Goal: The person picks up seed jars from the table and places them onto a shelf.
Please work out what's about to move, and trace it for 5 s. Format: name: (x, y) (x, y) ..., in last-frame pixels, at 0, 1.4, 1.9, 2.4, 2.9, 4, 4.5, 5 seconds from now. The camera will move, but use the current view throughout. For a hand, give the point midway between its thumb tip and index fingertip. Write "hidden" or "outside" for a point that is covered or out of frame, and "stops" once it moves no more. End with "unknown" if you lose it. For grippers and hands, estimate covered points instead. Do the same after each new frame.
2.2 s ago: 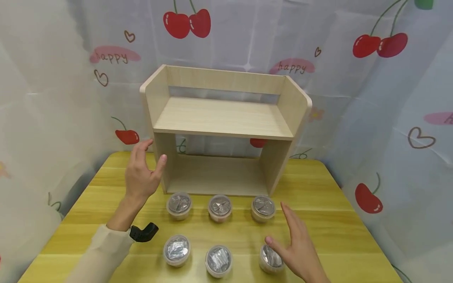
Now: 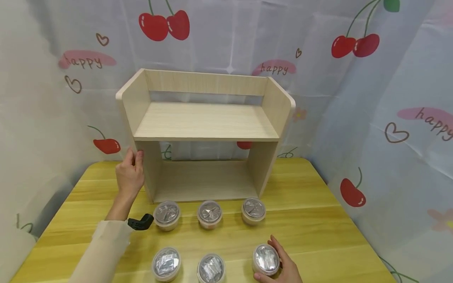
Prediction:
clear plastic seed jar with red label: (266, 261) (268, 246) (264, 229) (261, 220) (262, 213) (263, 188) (263, 183) (265, 173)
right hand: (264, 253) (265, 240) (262, 225) (260, 216) (260, 208) (262, 182) (263, 176) (265, 166)

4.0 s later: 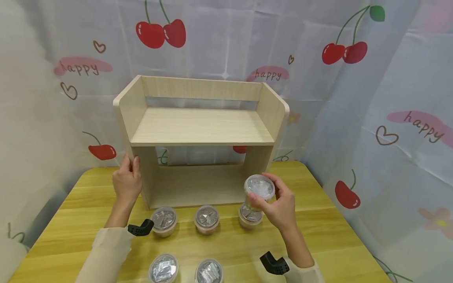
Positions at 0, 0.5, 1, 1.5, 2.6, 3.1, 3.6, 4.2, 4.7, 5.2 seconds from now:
clear plastic seed jar with red label: (259, 191) (260, 186) (262, 175) (262, 167) (264, 146) (264, 137) (261, 131) (254, 126) stops
right hand: (258, 185) (259, 179) (261, 169) (262, 160) (265, 138) (266, 127) (263, 120) (256, 115) (253, 113) (253, 113)

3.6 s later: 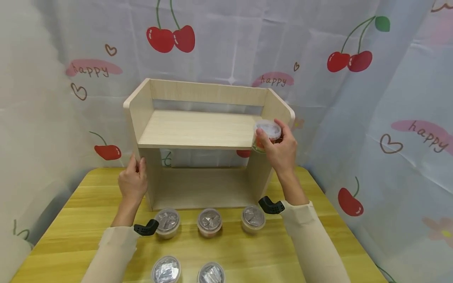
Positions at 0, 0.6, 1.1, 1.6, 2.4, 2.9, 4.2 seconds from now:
clear plastic seed jar with red label: (267, 135) (260, 131) (257, 130) stops
right hand: (269, 125) (262, 119) (259, 118) (259, 117) (265, 118) (268, 124) (272, 160)

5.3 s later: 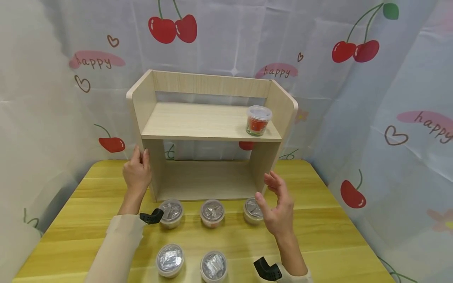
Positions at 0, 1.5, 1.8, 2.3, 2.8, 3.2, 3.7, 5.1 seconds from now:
right hand: (265, 183) (253, 213) (251, 218) (244, 229) (235, 238) (229, 244) (221, 251) (214, 263)

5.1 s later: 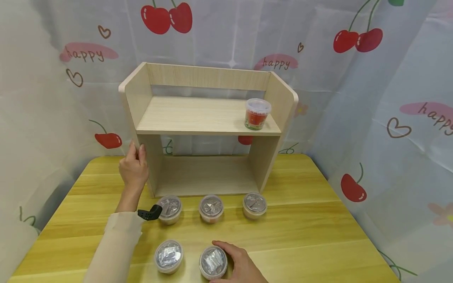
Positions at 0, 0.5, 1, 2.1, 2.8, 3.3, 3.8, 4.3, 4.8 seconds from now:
clear plastic seed jar with red label: (213, 263) (213, 264) (213, 263) (216, 254) (224, 235) (228, 225) (231, 217) (233, 210) (234, 200)
right hand: (213, 259) (213, 259) (212, 259) (214, 252) (221, 234) (226, 223) (229, 215) (231, 207) (231, 197)

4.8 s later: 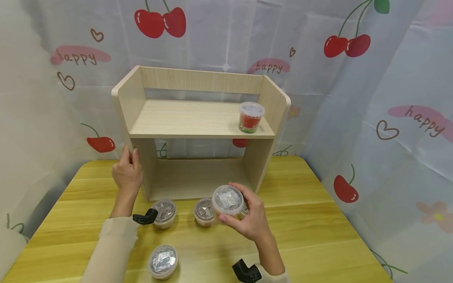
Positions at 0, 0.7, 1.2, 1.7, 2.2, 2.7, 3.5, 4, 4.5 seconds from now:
clear plastic seed jar with red label: (228, 203) (228, 192) (225, 181) (223, 171) (224, 161) (225, 150) (225, 138) (222, 128) (218, 122)
right hand: (225, 199) (226, 189) (223, 177) (222, 166) (223, 155) (223, 144) (225, 132) (221, 122) (218, 117)

